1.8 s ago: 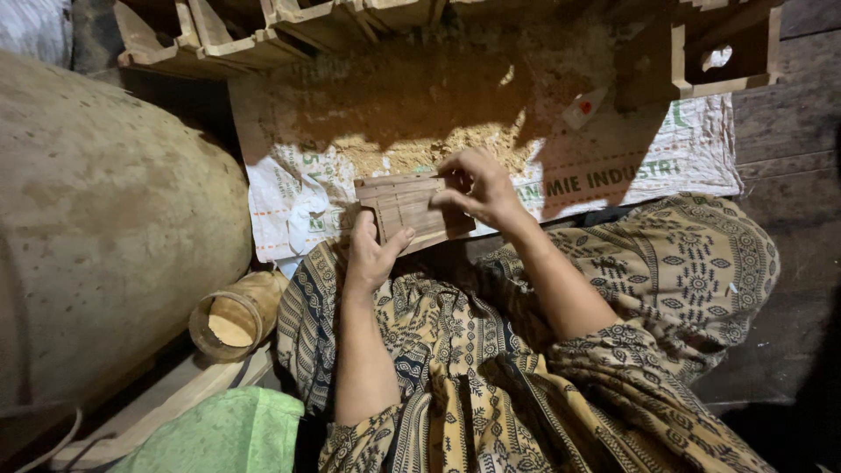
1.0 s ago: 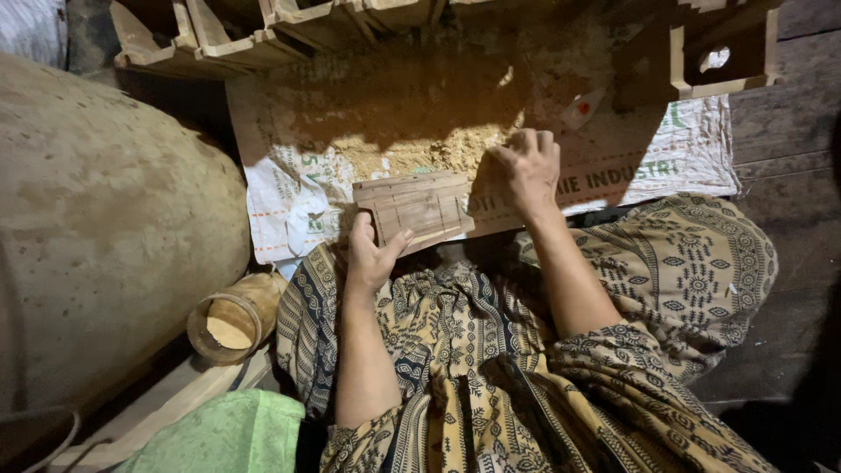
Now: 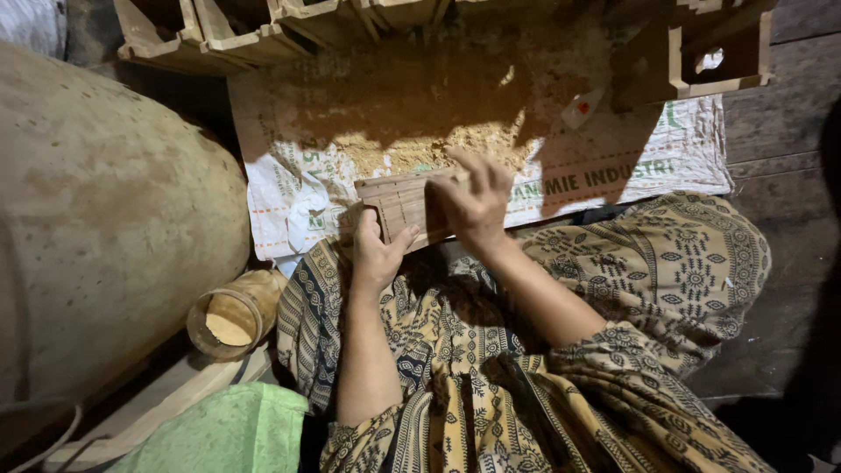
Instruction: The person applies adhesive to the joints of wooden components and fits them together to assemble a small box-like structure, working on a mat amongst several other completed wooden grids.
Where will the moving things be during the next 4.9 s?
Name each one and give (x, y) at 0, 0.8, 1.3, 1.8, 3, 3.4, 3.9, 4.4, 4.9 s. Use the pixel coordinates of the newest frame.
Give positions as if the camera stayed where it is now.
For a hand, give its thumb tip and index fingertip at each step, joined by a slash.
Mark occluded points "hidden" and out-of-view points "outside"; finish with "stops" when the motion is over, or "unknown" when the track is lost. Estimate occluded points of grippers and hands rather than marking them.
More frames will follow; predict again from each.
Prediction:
right hand: (438, 175)/(439, 180) (431, 211)/(431, 194) (424, 216)/(421, 188) (468, 157)/(469, 148) (428, 173)/(432, 166) (430, 163)/(430, 150) (426, 169)/(428, 157) (475, 106)/(470, 105) (393, 198)/(404, 181)

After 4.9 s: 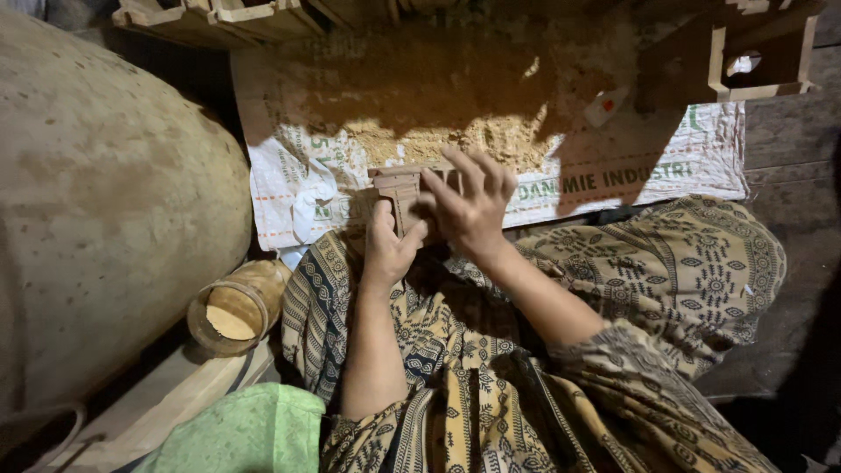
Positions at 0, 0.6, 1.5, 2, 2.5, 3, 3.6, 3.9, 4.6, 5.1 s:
small wooden box: (413, 197) (414, 192) (413, 193) (422, 199) (421, 197) (420, 199) (425, 201) (422, 200) (435, 204) (433, 201)
left hand: (426, 225)/(407, 208) (405, 230)/(403, 203) (408, 234)/(401, 187) (432, 227)/(406, 203) (428, 226)/(405, 201) (433, 229)/(405, 205) (429, 228)/(402, 203) (429, 226)/(402, 207) (435, 227)/(416, 221) (431, 228)/(406, 210)
right hand: (413, 194)/(424, 176) (398, 226)/(397, 183) (391, 235)/(389, 188) (421, 225)/(424, 197) (430, 216)/(433, 191) (428, 200)/(437, 151) (434, 174)/(443, 138) (434, 176)/(440, 147) (524, 122)/(523, 101) (481, 124)/(482, 124)

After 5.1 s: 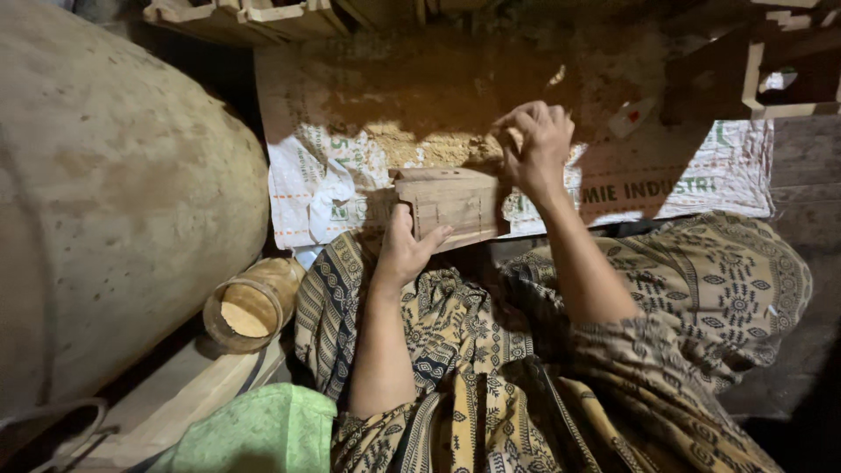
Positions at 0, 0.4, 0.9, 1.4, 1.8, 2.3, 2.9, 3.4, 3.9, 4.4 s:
small wooden box: (449, 208) (426, 210) (449, 210) (448, 210) (443, 209) (417, 194) (417, 195) (428, 196) (424, 200) (431, 211)
left hand: (447, 235)/(422, 215) (420, 245)/(416, 217) (441, 234)/(422, 209) (450, 241)/(423, 200) (454, 236)/(426, 205) (445, 237)/(425, 189) (441, 232)/(431, 192) (434, 239)/(427, 192) (436, 238)/(426, 216) (437, 242)/(429, 206)
right hand: (501, 133)/(502, 133) (415, 183)/(422, 177) (497, 134)/(498, 126) (516, 149)/(517, 146) (479, 161)/(483, 162) (403, 229)/(396, 188) (404, 241)/(397, 202) (407, 233)/(401, 191) (431, 207)/(430, 193) (412, 194)/(420, 154)

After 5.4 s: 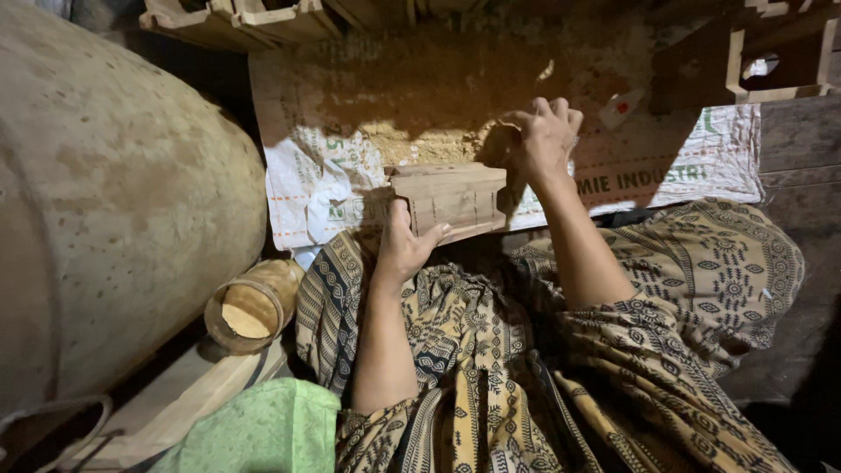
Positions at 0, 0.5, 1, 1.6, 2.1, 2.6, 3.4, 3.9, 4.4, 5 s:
small wooden box: (448, 202) (445, 203) (427, 201) (443, 200) (434, 202) (441, 200) (435, 207) (434, 209) (444, 202) (460, 216)
left hand: (443, 230)/(413, 203) (449, 231)/(421, 202) (441, 229)/(413, 201) (438, 228)/(407, 197) (445, 226)/(410, 197) (437, 229)/(409, 210) (445, 232)/(419, 209) (430, 236)/(419, 215) (443, 228)/(417, 208) (456, 229)/(434, 219)
right hand: (508, 130)/(505, 120) (472, 166)/(476, 165) (429, 191)/(439, 169) (489, 136)/(487, 127) (447, 195)/(454, 160) (478, 176)/(484, 155) (434, 189)/(442, 153) (407, 181)/(414, 156) (602, 133)/(618, 143) (588, 129)/(597, 136)

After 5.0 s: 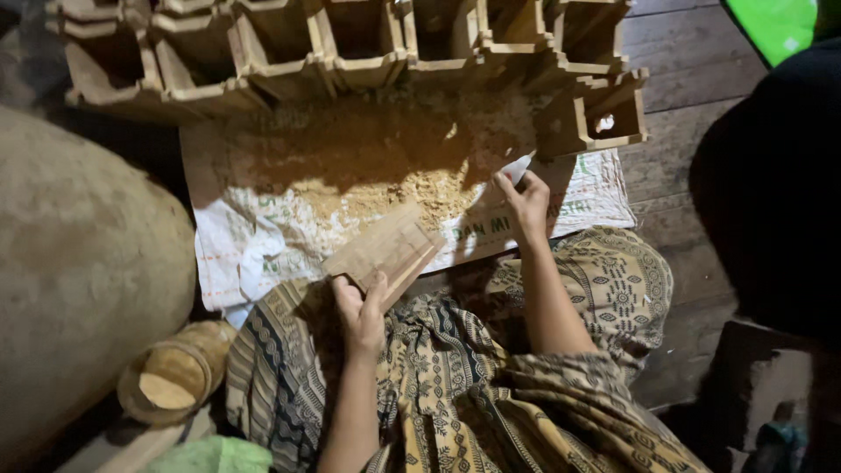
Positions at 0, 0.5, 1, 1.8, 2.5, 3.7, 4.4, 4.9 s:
small wooden box: (386, 255) (395, 254) (374, 255) (363, 259) (364, 258) (400, 252) stops
small white glue bottle: (516, 169) (441, 220) (377, 268) (368, 272) (374, 268) (408, 245) (423, 235) (433, 227)
left hand: (383, 267)/(363, 260) (342, 268)/(368, 243) (328, 277)/(383, 264) (313, 274)/(360, 281) (315, 267)/(369, 270) (355, 274)/(375, 253) (352, 277)/(366, 251) (349, 274)/(365, 245)
right hand: (492, 174)/(501, 180) (436, 233)/(452, 216) (396, 272)/(390, 257) (385, 277)/(379, 267) (390, 276)/(389, 267) (422, 256)/(420, 247) (434, 242)/(432, 234) (440, 234)/(439, 225)

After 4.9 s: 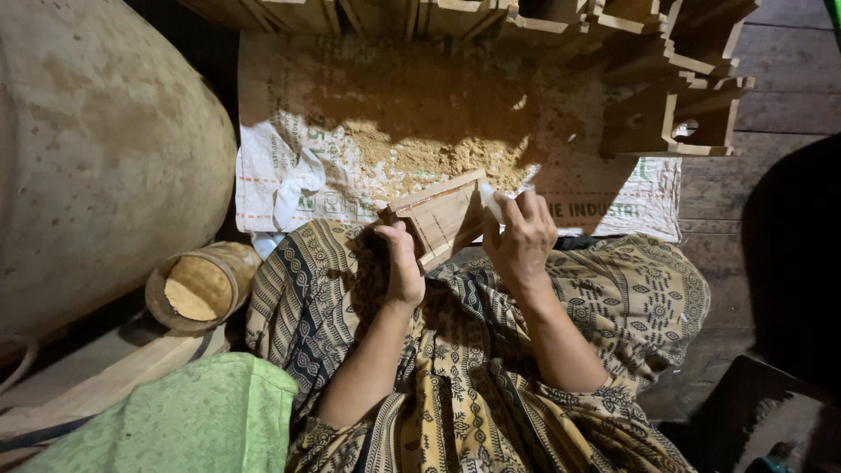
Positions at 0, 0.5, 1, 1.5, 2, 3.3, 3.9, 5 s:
small wooden box: (440, 218) (445, 219) (394, 197) (394, 202) (400, 204) (302, 141) (338, 147) (390, 172)
small white glue bottle: (490, 200) (523, 187) (508, 172) (485, 180) (491, 179) (568, 121) (569, 135) (569, 135)
left hand: (388, 230)/(407, 204) (404, 225)/(418, 222) (378, 229)/(355, 209) (382, 229)/(363, 215) (389, 227)/(367, 217) (312, 163)/(269, 137) (318, 177)/(289, 158) (358, 171)/(354, 160)
right hand: (493, 209)/(495, 199) (519, 193)/(529, 188) (501, 180)/(508, 171) (483, 182)/(484, 175) (487, 183)/(487, 177) (564, 137)/(570, 127) (531, 145)/(572, 127) (447, 135)/(432, 154)

